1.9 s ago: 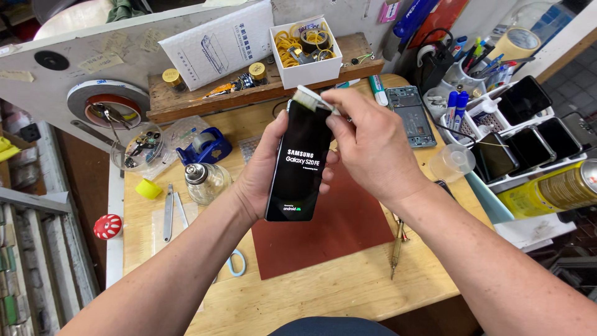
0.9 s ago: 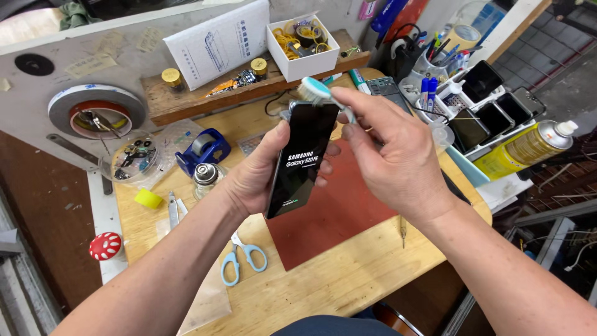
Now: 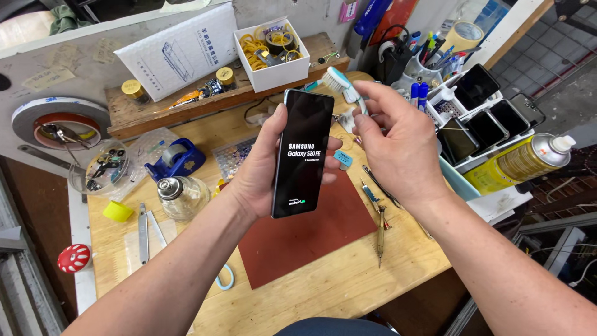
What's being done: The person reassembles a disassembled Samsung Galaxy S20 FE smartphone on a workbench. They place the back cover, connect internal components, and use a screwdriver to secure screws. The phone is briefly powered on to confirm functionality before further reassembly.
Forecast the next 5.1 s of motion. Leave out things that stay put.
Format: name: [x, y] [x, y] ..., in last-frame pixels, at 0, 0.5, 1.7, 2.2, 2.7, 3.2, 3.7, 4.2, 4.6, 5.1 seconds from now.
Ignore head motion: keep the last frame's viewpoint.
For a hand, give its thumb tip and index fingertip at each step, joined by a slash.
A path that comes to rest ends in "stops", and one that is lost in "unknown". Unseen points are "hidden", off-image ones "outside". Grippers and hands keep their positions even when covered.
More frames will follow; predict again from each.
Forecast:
Samsung Galaxy S20 FE phone: [302, 153] [293, 153] [285, 133] [284, 129] [285, 148] [299, 163] [301, 169] [303, 173] stops
white and teal toothbrush: [358, 98] [366, 102] [310, 186] [285, 171] [352, 103] [357, 181] stops
left hand: [275, 105]/[329, 123] [256, 102]/[317, 117] [236, 100]/[292, 104] [240, 92]/[290, 109] [241, 102]/[304, 111] [264, 108]/[331, 131] [265, 111]/[337, 138] [264, 112]/[341, 135] [262, 109]/[344, 137] [273, 111]/[346, 136]
right hand: [355, 113]/[353, 85] [372, 115]/[367, 87] [307, 188]/[302, 171] [279, 177]/[282, 158] [351, 120]/[350, 128] [351, 102]/[340, 109] [318, 107]/[316, 107] [316, 106]/[312, 109] [330, 77]/[314, 97] [335, 94]/[326, 105]

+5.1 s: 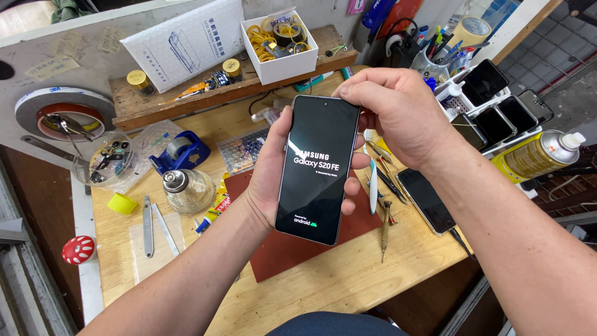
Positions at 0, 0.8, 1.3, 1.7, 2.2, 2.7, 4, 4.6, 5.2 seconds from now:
Samsung Galaxy S20 FE phone: [317, 170] [303, 157] [304, 152] [316, 144] [326, 170] [328, 167] [324, 186] [324, 188] [318, 184]
left hand: [284, 104]/[360, 130] [270, 103]/[334, 126] [265, 104]/[320, 115] [287, 110]/[318, 133] [311, 170]/[321, 163] [315, 168]/[322, 160] [321, 158]/[330, 160] [330, 142]/[333, 145] [321, 128]/[323, 136]
right hand: [349, 87]/[339, 98] [330, 107]/[329, 98] [326, 145]/[334, 116] [322, 181]/[317, 164] [343, 189]/[335, 185] [347, 186]/[336, 180] [363, 140]/[354, 144] [351, 142]/[343, 150] [342, 140]/[339, 142]

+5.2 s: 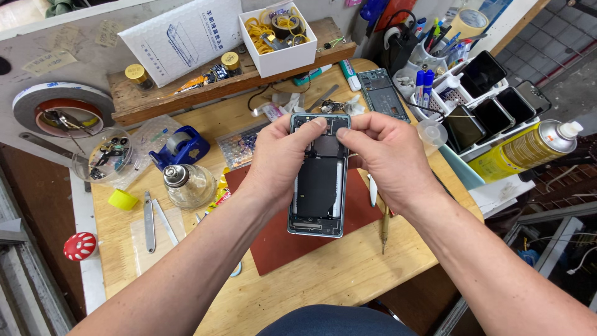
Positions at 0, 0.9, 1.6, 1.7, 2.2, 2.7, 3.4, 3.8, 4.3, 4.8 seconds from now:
Samsung Galaxy S20 FE phone: [319, 175] [301, 206] [306, 194] [306, 194] [306, 194] [305, 183] stops
left hand: [321, 119]/[324, 127] [323, 164]/[319, 169] [340, 185]/[328, 161] [339, 187]/[328, 158] [324, 218]/[325, 188] [317, 201]/[322, 177] [316, 204]/[325, 181] [314, 199]/[330, 190] [318, 203]/[325, 190] [317, 201]/[324, 189]
right hand: [343, 130]/[339, 133] [347, 178]/[343, 181] [357, 194]/[357, 188] [356, 196]/[356, 189] [346, 198]/[350, 195] [344, 184]/[347, 183] [343, 185]/[348, 186] [342, 185]/[345, 186] [342, 185]/[348, 186] [395, 158]/[400, 162]

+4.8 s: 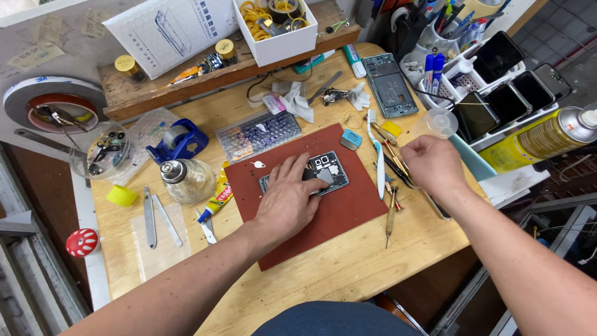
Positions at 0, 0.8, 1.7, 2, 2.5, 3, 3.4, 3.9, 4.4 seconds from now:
white and teal toothbrush: [379, 153] [392, 143] [388, 133] stops
brass precision screwdriver: [390, 218] [390, 218] [378, 168] [380, 178] [383, 168] [376, 168] [378, 162] [381, 163] [388, 157]
left hand: [316, 199]/[324, 187] [314, 200]/[326, 188] [369, 164]/[368, 147] [343, 185]/[339, 176] [319, 181]/[320, 184] [299, 145]/[306, 140] [293, 149]/[298, 146] [312, 135]/[316, 131] [307, 131]/[314, 129]
right hand: [400, 153]/[405, 156] [390, 193]/[411, 199] [377, 168]/[377, 158] [372, 169]/[376, 170] [370, 166]/[371, 175] [363, 174]/[367, 186] [365, 169]/[365, 181] [366, 169]/[367, 180] [372, 165]/[373, 177]

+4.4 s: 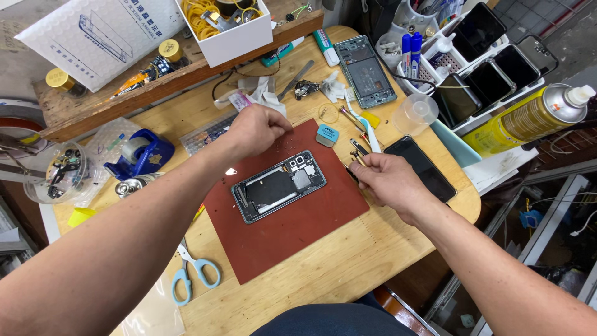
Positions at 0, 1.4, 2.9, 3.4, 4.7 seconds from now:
brass precision screwdriver: [362, 163] [332, 114] [321, 131] [329, 149] [307, 166]
left hand: [282, 132]/[289, 128] [257, 138]/[269, 127] [279, 156]/[287, 144] [298, 169]/[304, 150] [286, 202]/[306, 186]
right hand: [351, 166]/[353, 178] [336, 108]/[355, 72] [308, 133]/[331, 103] [319, 151]/[328, 128] [310, 169]/[307, 150]

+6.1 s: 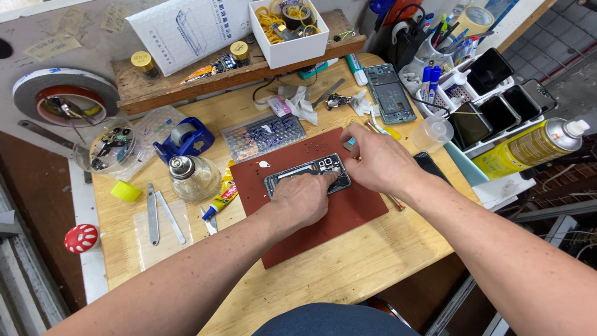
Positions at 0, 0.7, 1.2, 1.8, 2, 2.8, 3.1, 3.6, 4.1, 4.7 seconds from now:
Samsung Galaxy S20 FE phone: [308, 180] [308, 180] [307, 179] [320, 174] [332, 168] [321, 156] [322, 159] [329, 159] [329, 157] [345, 156]
brass precision screwdriver: [342, 155] [345, 156] [372, 172] hidden hidden hidden hidden [390, 185] stops
left hand: [315, 195]/[335, 176] [315, 197]/[336, 176] [317, 193]/[310, 166] [331, 193]/[314, 149] [356, 178]/[317, 114] [331, 132]/[322, 121] [334, 131]/[326, 123] [339, 140]/[330, 126] [337, 130]/[331, 123] [326, 131]/[341, 124]
right hand: [348, 160]/[346, 142] [353, 158]/[352, 146] [384, 175]/[387, 173] [365, 165]/[361, 162] [369, 147]/[363, 146] [357, 137]/[347, 142] [357, 136]/[347, 141] [378, 109]/[371, 115] [368, 127]/[354, 127] [371, 131]/[363, 132]

